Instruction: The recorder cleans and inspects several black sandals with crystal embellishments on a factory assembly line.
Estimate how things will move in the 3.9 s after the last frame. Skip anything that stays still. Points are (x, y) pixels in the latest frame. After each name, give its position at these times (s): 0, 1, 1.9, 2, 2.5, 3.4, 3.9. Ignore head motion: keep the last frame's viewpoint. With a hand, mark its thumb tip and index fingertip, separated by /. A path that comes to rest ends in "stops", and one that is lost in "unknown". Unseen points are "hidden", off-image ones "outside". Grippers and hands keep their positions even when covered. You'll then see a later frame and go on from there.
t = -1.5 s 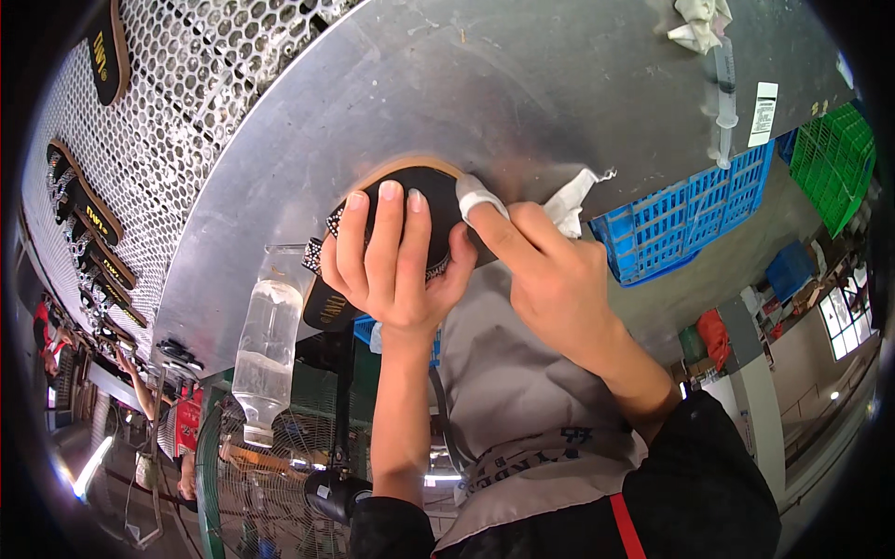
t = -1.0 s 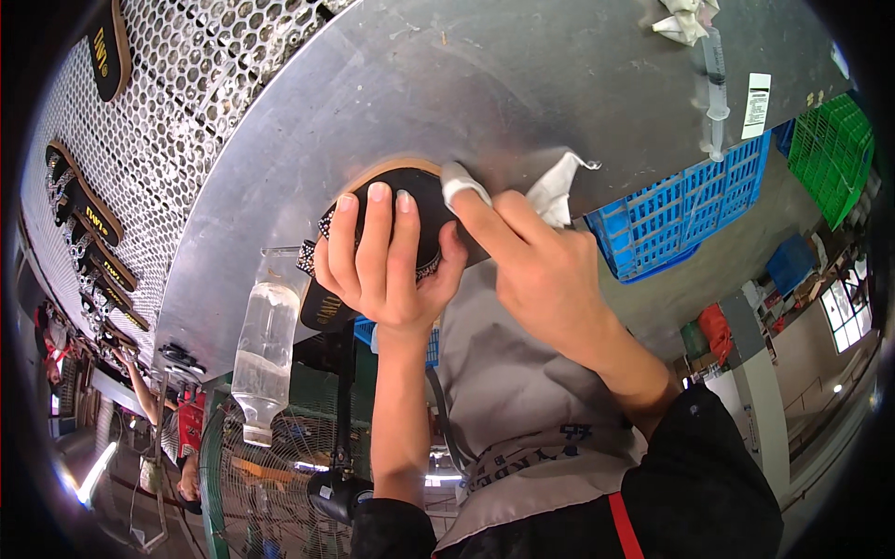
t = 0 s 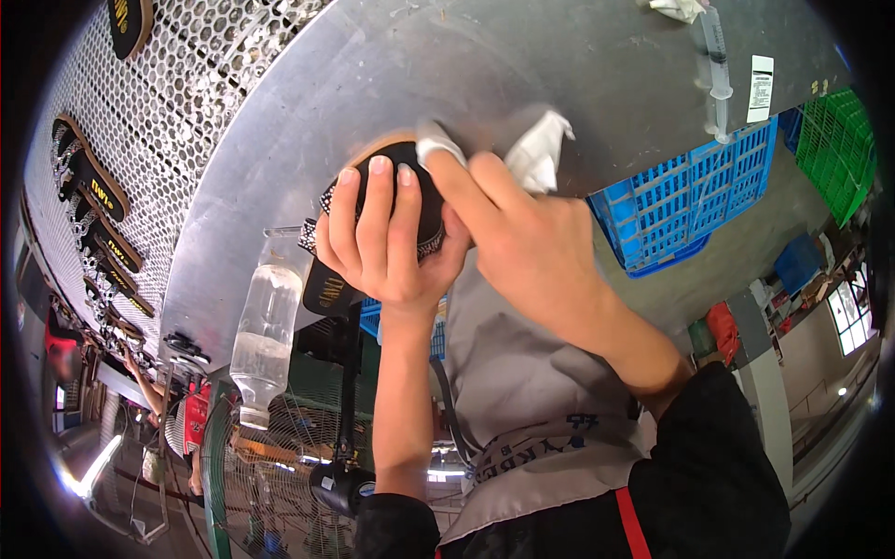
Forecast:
black sandal with crystal strap: (371, 221) (362, 243) (371, 256) (409, 209) (413, 195) (405, 202) (401, 214)
white wiping cloth: (533, 154) (538, 206) (560, 197) (588, 138) (598, 127) (594, 133) (602, 173)
left hand: (441, 196)/(410, 171) (438, 210)/(407, 193) (435, 203)/(407, 190) (480, 168)/(453, 150) (494, 147)/(473, 127) (492, 160)/(470, 136) (489, 167)/(465, 144)
right hand: (471, 213)/(445, 163) (500, 229)/(455, 188) (469, 212)/(454, 169) (493, 173)/(486, 125) (507, 154)/(504, 107) (513, 171)/(501, 119) (521, 190)/(504, 141)

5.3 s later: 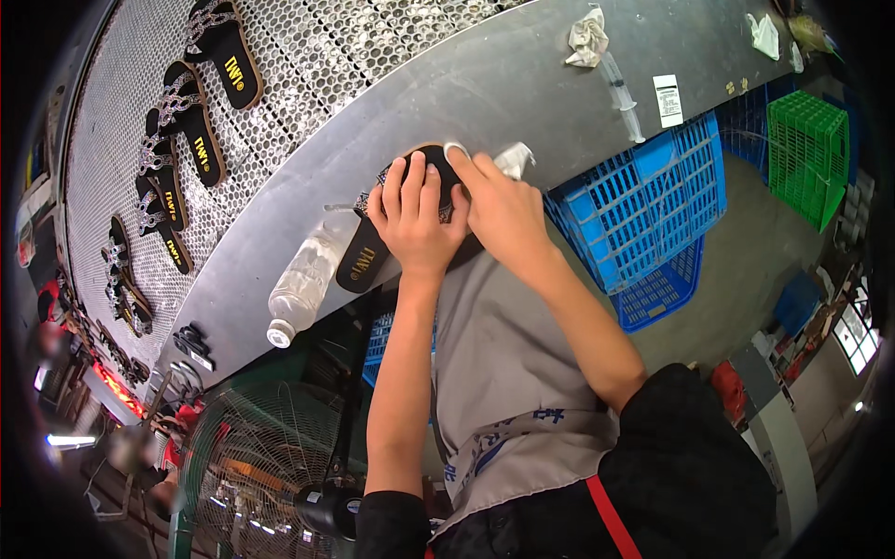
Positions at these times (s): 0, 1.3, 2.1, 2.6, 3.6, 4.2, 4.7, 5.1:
black sandal with crystal strap: (394, 217) (494, 404) outside outside (532, 548) (351, 490) (426, 547) outside
left hand: (452, 186)/(434, 171) (524, 410)/(383, 337) outside outside outside (298, 495)/(284, 442) (386, 555)/(399, 491) outside/(399, 497)
right hand: (467, 191)/(461, 158) (502, 427)/(483, 347) (540, 546)/(524, 522) (551, 554)/(534, 536) (587, 501)/(554, 477) (463, 486)/(449, 445) (609, 108)/(611, 75) (605, 126)/(597, 67)

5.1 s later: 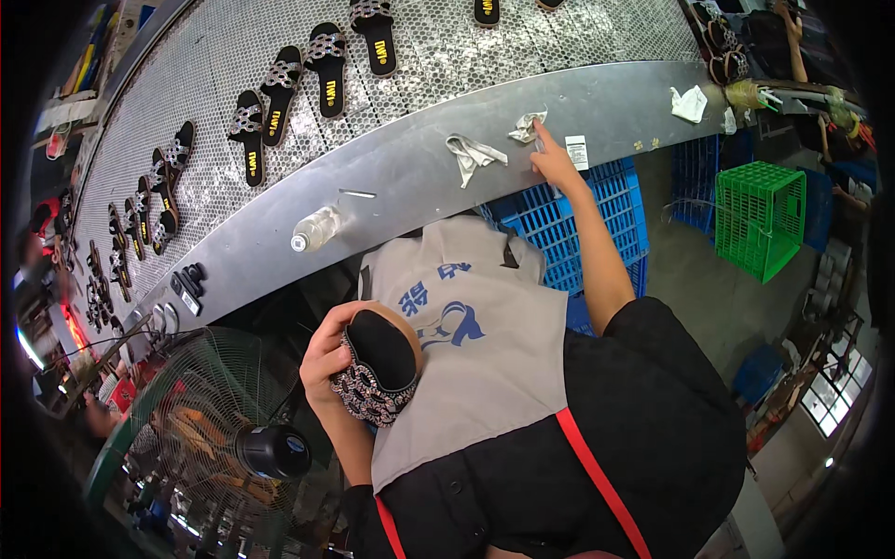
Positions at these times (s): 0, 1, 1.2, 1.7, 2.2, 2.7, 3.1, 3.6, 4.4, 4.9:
black sandal with crystal strap: (375, 366) (361, 339) (359, 343) (355, 347) (365, 361) (366, 374) (372, 377) (381, 374) stops
clear plastic syringe: (540, 143) (488, 189) (536, 175) (529, 168) (483, 227) (480, 314) (483, 316) (484, 320) stops
crumpled stained white rag: (526, 127) (526, 127) (526, 127) (512, 180) (520, 120) stops
left hand: (342, 352)/(366, 302) (341, 323)/(359, 266) (332, 328)/(346, 276) (324, 333)/(340, 280) (356, 345)/(373, 292) (364, 357)/(383, 302) (369, 359)/(387, 304) (374, 364)/(388, 308) (376, 357)/(390, 302) (375, 355)/(390, 299)
right hand: (535, 159)/(537, 124) (490, 188)/(481, 159) (524, 188)/(525, 167) (516, 180)/(525, 168) (508, 258)/(484, 205) (513, 329)/(459, 309) (520, 334)/(465, 310) (518, 346)/(476, 310) stops

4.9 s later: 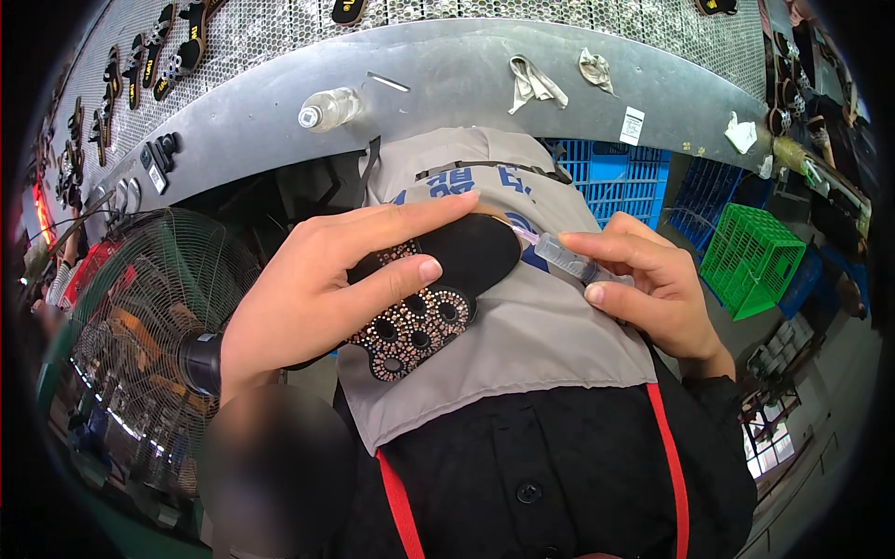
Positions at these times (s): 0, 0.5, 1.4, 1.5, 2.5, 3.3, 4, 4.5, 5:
black sandal with crystal strap: (422, 296) (421, 297) (413, 289) (408, 283) (243, 160) (209, 167) stops
clear plastic syringe: (571, 261) (572, 264) (576, 259) (679, 237) (590, 108) hidden hidden (571, 99) (571, 99)
black sandal with crystal strap: hidden hidden outside outside outside outside outside (468, 130) (478, 222)
left hand: (424, 276)/(459, 204) (423, 274)/(456, 204) (422, 261)/(449, 189) (417, 253)/(444, 182) (236, 135)/(215, 142) (206, 221)/(197, 215) outside outside (397, 53)/(441, 13)
right hand: (591, 298)/(563, 243) (592, 301)/(566, 247) (599, 295)/(572, 241) (665, 280)/(661, 198) (581, 121)/(581, 116) outside (587, 43)/(603, 8) (531, 308)/(520, 153) (469, 295)/(472, 204)

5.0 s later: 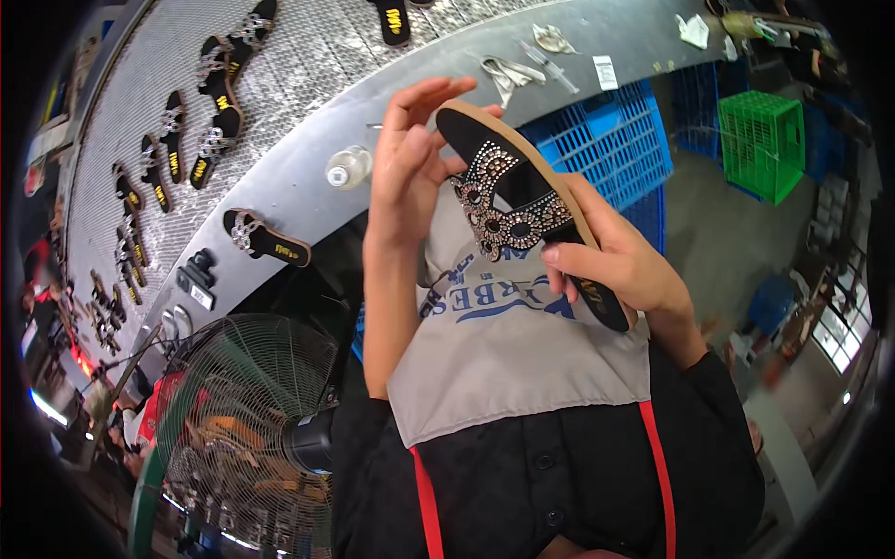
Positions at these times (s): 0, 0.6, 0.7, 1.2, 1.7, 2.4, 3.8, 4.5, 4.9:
black sandal with crystal strap: (529, 210) (563, 265) (524, 239) (356, 317) (361, 275) (362, 314) (324, 353) (307, 344) (316, 350)
thin flat metal tool: (375, 126) (375, 126) (375, 126) (364, 132) (375, 143) (309, 296) (270, 317) (383, 346) (376, 208)
left hand: (448, 129)/(449, 79) (548, 237)/(526, 130) (516, 200)/(485, 100) (304, 335)/(262, 242) (299, 320)/(244, 203) (320, 362)/(245, 238) (271, 386)/(199, 296) (234, 391)/(178, 307) (272, 393)/(207, 351)
right hand: (546, 257)/(523, 201) (565, 316)/(555, 263) (533, 292)/(523, 224) (373, 138)/(374, 130) (395, 157)/(403, 149) (310, 323)/(309, 304) (272, 368)/(267, 363) (368, 368)/(365, 364) (353, 249)/(348, 233)

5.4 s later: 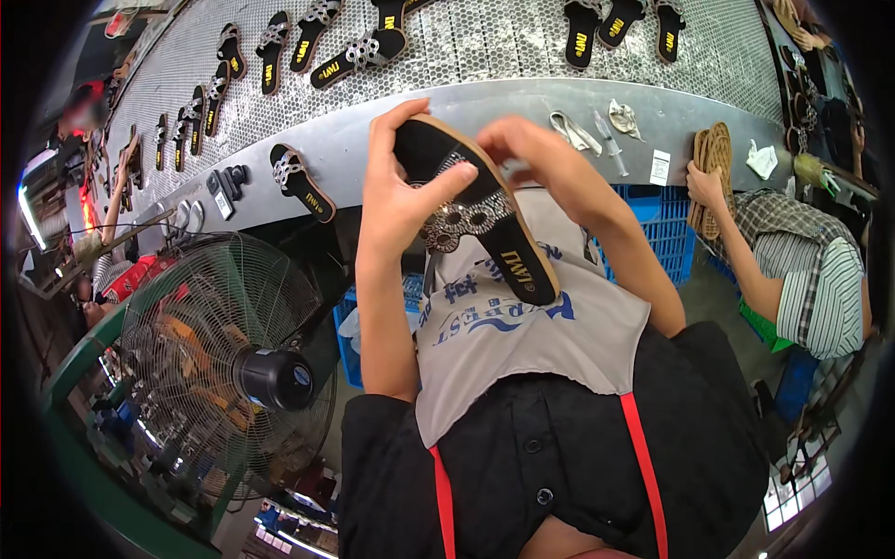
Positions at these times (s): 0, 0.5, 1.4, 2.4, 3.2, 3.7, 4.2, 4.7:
black sandal with crystal strap: (473, 210) (481, 307) (529, 249) (523, 226) (528, 231) (524, 223) stops
left hand: (474, 172)/(429, 106) (436, 300)/(453, 264) (502, 232)/(503, 218) (503, 220)/(516, 215) (505, 225)/(516, 221) (498, 219)/(511, 212) (499, 216)/(506, 211) (489, 214)/(499, 209)
right hand: (497, 156)/(478, 148) (548, 312)/(521, 272) (553, 264)/(539, 234) (548, 219)/(540, 207) (551, 226)/(536, 209) (555, 214)/(540, 207) (552, 215)/(535, 205) (553, 238)/(532, 213)

